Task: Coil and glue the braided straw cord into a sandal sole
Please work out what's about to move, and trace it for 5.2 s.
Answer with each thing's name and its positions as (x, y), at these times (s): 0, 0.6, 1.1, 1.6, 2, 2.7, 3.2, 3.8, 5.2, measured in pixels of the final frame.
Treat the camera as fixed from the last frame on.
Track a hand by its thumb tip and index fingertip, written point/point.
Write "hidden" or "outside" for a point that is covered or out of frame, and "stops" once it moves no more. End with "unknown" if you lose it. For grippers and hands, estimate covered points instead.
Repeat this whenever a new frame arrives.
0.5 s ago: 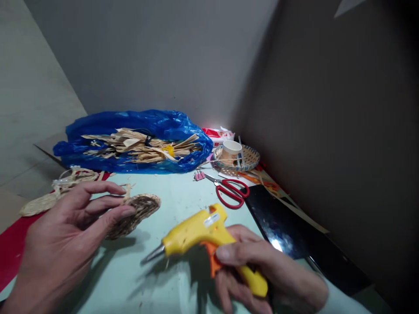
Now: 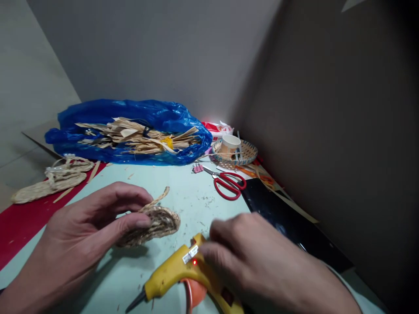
coiled braided straw sole: (149, 227) (168, 262) (162, 260) (164, 257) (165, 257) (167, 254) (167, 252) (164, 249) hidden
left hand: (150, 212)/(140, 202) (172, 245)/(169, 239) (161, 243)/(162, 227) (162, 240)/(164, 233) (165, 242)/(166, 241) (174, 240)/(171, 242) (172, 238)/(165, 238) (161, 237)/(154, 232) unknown
right hand: (198, 247)/(218, 258) (213, 216)/(202, 219) (220, 223)/(223, 258) (221, 232)/(219, 264) (220, 236)/(213, 259) (218, 251)/(208, 274) (213, 249)/(208, 269) (217, 238)/(213, 268) (215, 230)/(212, 258)

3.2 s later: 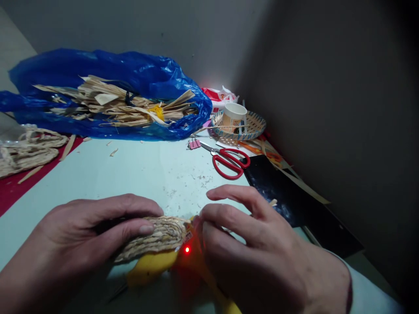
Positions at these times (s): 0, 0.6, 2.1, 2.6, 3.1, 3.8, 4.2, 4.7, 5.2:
coiled braided straw sole: (153, 238) (152, 233) hidden hidden (152, 223) (156, 224) (146, 226) (138, 227) (130, 196)
left hand: (159, 224)/(153, 222) (146, 222)/(141, 215) unknown
right hand: (208, 243)/(202, 262) (213, 231)/(208, 261) (211, 219)/(206, 252) (205, 232)/(198, 252) (211, 224)/(195, 226) (194, 231)/(172, 207) (188, 235)/(168, 201) (180, 240)/(155, 209) (238, 170)/(235, 156)

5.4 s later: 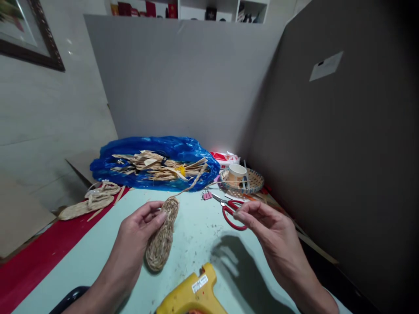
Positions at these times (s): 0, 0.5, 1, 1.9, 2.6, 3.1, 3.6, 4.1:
coiled braided straw sole: (162, 235) (177, 238) (175, 240) (184, 224) (189, 223) (186, 223) (187, 222) (189, 216)
left hand: (172, 211)/(166, 206) (179, 210)/(172, 209) (177, 211)/(167, 212) (160, 199)/(168, 201) (157, 197)/(157, 194) (172, 202)/(181, 200) (185, 216)/(176, 238) (182, 211)/(183, 204)
right hand: (232, 210)/(236, 217) (224, 221)/(232, 244) (218, 229)/(214, 243) (178, 232)/(185, 231) (189, 232)/(192, 232) (185, 229)/(187, 229) (185, 224)/(187, 224) (185, 221)/(185, 214)

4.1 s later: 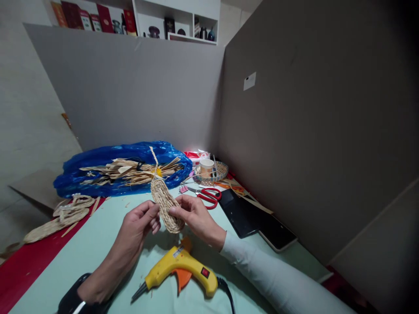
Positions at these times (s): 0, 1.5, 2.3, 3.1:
coiled braided straw sole: (167, 206) (169, 228) (153, 230) (143, 223)
left hand: (160, 202)/(162, 198) (177, 215)/(177, 214) (167, 208)/(168, 210) (147, 199)/(150, 198)
right hand: (164, 209)/(164, 206) (166, 205)/(167, 205) (181, 187)/(178, 190) (183, 203)/(187, 223)

